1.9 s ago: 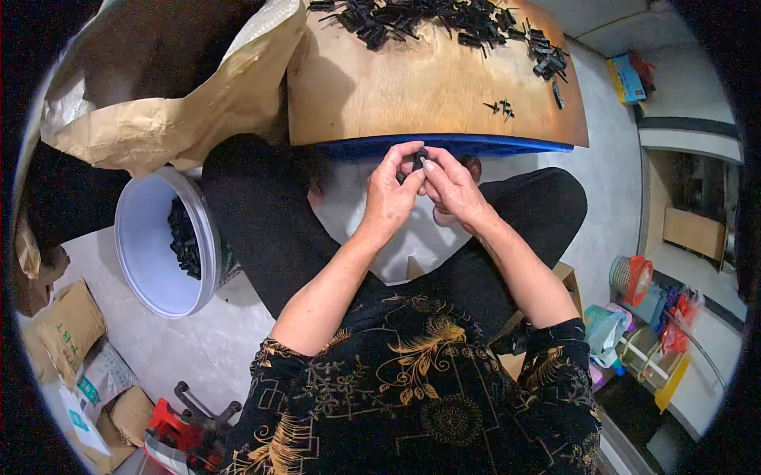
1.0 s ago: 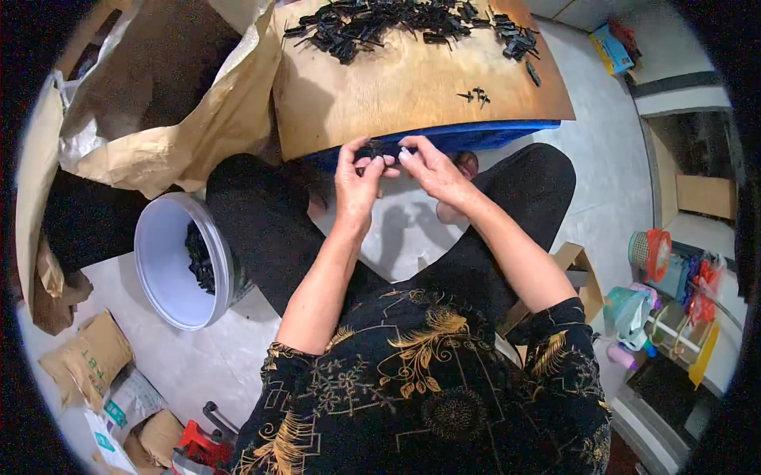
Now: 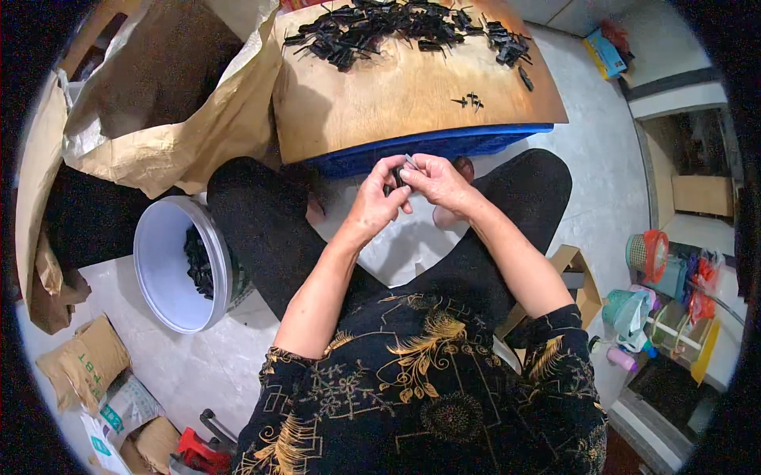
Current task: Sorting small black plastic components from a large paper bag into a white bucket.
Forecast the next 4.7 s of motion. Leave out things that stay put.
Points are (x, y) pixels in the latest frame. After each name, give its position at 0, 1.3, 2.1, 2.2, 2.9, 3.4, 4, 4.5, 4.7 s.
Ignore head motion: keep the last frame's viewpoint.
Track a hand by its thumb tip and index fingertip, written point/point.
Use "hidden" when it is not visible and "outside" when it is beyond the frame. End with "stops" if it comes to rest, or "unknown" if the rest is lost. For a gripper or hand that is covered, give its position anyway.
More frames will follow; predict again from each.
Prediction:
black plastic component: (398, 176) (378, 161) hidden hidden hidden hidden hidden hidden hidden
black plastic component: (429, 46) (429, 46) (399, 57) (387, 72) (400, 180) (390, 166) (395, 173) (395, 163) (391, 158)
small metal blade: (410, 162) hidden (425, 60) (423, 70) (412, 163) hidden hidden hidden hidden
left hand: (412, 188)/(407, 161) (390, 159)/(386, 159) (396, 164)/(396, 156) (398, 161)/(394, 150) (411, 190)/(404, 156) (406, 177)/(398, 154) (407, 181)/(399, 167) (406, 172)/(396, 154) (401, 167)/(392, 150)
right hand: (404, 170)/(406, 181) (419, 118)/(424, 105) (414, 65)/(412, 72) (411, 73)/(407, 83) (407, 176)/(408, 176) (410, 164)/(408, 174) (406, 175)/(411, 181) (406, 165)/(410, 174) (406, 166)/(410, 171)

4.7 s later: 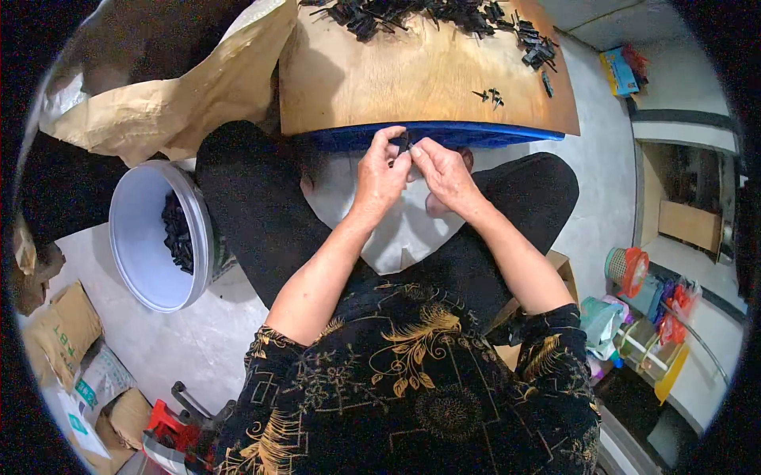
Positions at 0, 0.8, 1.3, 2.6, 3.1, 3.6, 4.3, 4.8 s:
black plastic component: (401, 142) (421, 163) (418, 147) (400, 149) (162, 210) hidden hidden hidden
small metal blade: hidden (440, 142) hidden (409, 149) (424, 157) (541, 98) (556, 65) hidden
bunch of black plastic components: (537, 53) (537, 53) (537, 53) (537, 53) (537, 53) (537, 53) (536, 67) (504, 62)
left hand: (409, 153)/(401, 133) (428, 163)/(434, 146) (418, 159)/(418, 136) (408, 155)/(408, 132) (183, 216)/(159, 195) (174, 234)/(168, 221) (341, 133)/(363, 118) (427, 55)/(436, 50)
right hand: (415, 152)/(417, 158) (430, 156)/(426, 155) (432, 142)/(420, 147) (411, 148)/(403, 148) (425, 159)/(414, 162) (526, 96)/(537, 91) (542, 53)/(563, 58) (509, 61)/(512, 62)

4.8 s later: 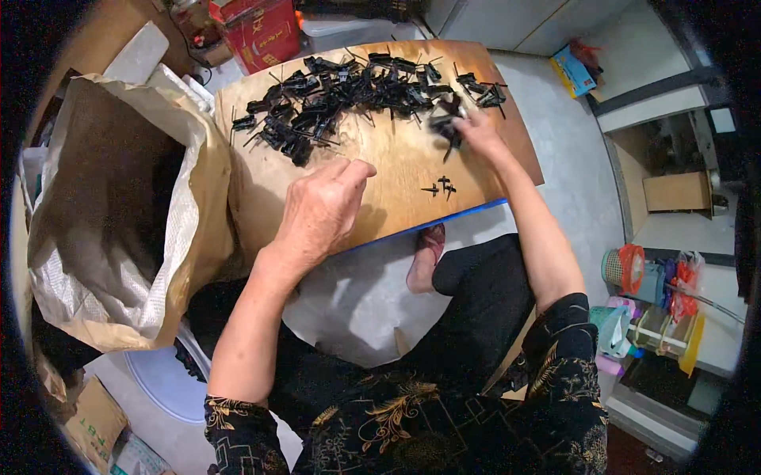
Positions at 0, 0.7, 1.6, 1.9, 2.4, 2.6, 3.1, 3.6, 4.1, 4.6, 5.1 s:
bunch of black plastic components: (447, 125) (405, 153) stops
black plastic component: (490, 100) (492, 102) (439, 88) (391, 225) (371, 283) (370, 282) (379, 284) (363, 272) (358, 248) (361, 243) (356, 239)
left hand: (356, 182)/(364, 174) (338, 199)/(344, 189) (354, 199)/(353, 171) (383, 221)/(392, 205) (365, 278)/(379, 272) (357, 268)/(379, 265) (360, 290)/(378, 273) (363, 283)/(364, 264) (362, 263)/(355, 241) (362, 255)/(361, 236) (359, 251)/(354, 227)
right hand: (452, 121)/(456, 118) (493, 87)/(504, 89) (438, 94)/(439, 97) (400, 214)/(384, 194) (393, 280)/(373, 269) (396, 282)/(372, 271) (393, 301)/(374, 295) (385, 288)/(375, 265) (369, 258)/(356, 238) (367, 251)/(359, 234) (365, 243)/(354, 229)

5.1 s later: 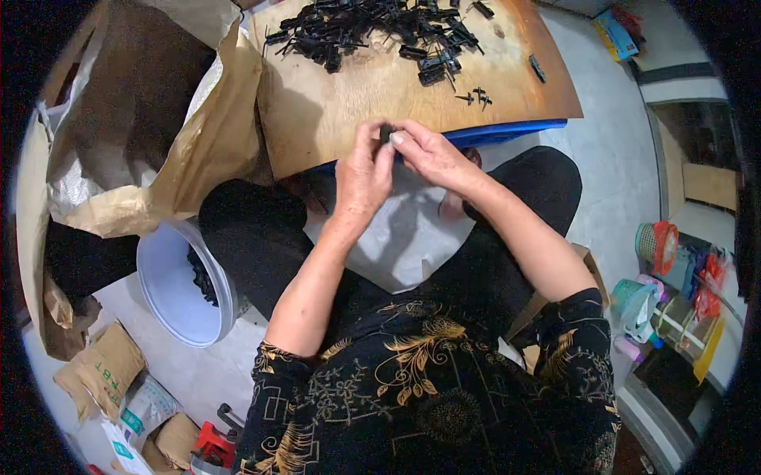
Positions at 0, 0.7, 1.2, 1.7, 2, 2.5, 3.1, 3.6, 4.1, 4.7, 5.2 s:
black plastic component: (385, 134) (381, 151) (392, 162) (384, 156) (381, 160) (370, 150) hidden hidden hidden hidden hidden
black plastic component: hidden hidden hidden hidden hidden (429, 67) (429, 67) (391, 91) (396, 143) (390, 153) (391, 157)
left hand: (388, 146)/(384, 122) (374, 149)/(374, 132) (407, 174)/(401, 145) (397, 165)/(393, 150) (394, 167)/(388, 155) (377, 159)/(367, 141) (355, 132)/(365, 146) (394, 143)/(363, 110) (413, 160)/(397, 128) (409, 163)/(395, 145) (398, 170)/(386, 150)
right hand: (394, 138)/(384, 127) (402, 156)/(399, 149) (397, 160)/(400, 165) (397, 157)/(396, 175) (393, 163)/(394, 173) (380, 149)/(379, 154) (451, 81)/(449, 70) (391, 102)/(406, 113) (399, 145)/(392, 142) (403, 153)/(407, 166) (395, 162)/(400, 166)

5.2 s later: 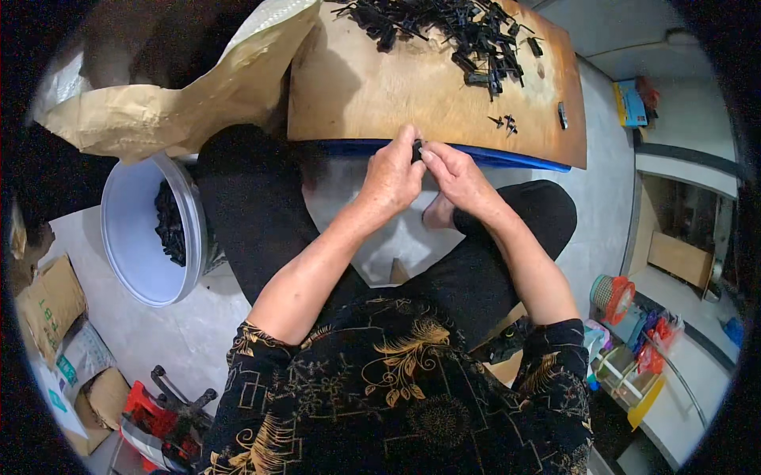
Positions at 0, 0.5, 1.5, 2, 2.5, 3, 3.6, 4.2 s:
small metal blade: hidden (439, 121) (460, 140) hidden hidden hidden hidden hidden
black plastic component: (417, 150) (405, 117) (433, 154) (432, 137) (430, 139) (415, 125) hidden hidden
black plastic component: (477, 80) (477, 80) (477, 80) (477, 80) (477, 80) (477, 80) (470, 65) (438, 132)
left hand: (420, 164)/(415, 141) (425, 129)/(418, 113) (444, 166)/(453, 140) (431, 149)/(435, 128) (429, 147)/(434, 126) (422, 135)/(420, 116) (415, 124)/(421, 138) (446, 154)/(434, 121)
right hand: (423, 156)/(423, 161) (439, 129)/(429, 128) (447, 145)/(437, 147) (441, 143)/(427, 140) (438, 144)/(423, 137) (478, 101)/(479, 81) (470, 75)/(481, 79) (441, 134)/(434, 139)

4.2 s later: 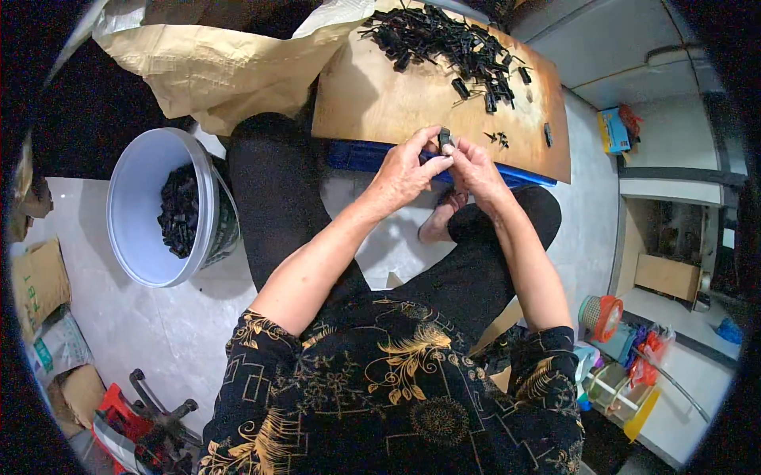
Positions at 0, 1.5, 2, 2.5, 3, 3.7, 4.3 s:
black plastic component: hidden hidden hidden hidden hidden (393, 173) (401, 194)
black plastic component: (445, 140) (430, 146) (427, 144) (433, 143) (425, 148) (419, 137) (442, 159)
left hand: (450, 161)/(439, 134) (435, 160)/(436, 141) (424, 157)/(427, 137) (430, 157)/(433, 139) (424, 156)/(429, 141) (413, 135)/(412, 122) (437, 163)/(438, 146)
right hand: (445, 143)/(438, 150) (437, 149)/(426, 150) (431, 150)/(420, 155) (434, 148)/(421, 143) (426, 153)/(416, 149) (446, 151)/(440, 149) (447, 157)/(441, 161)

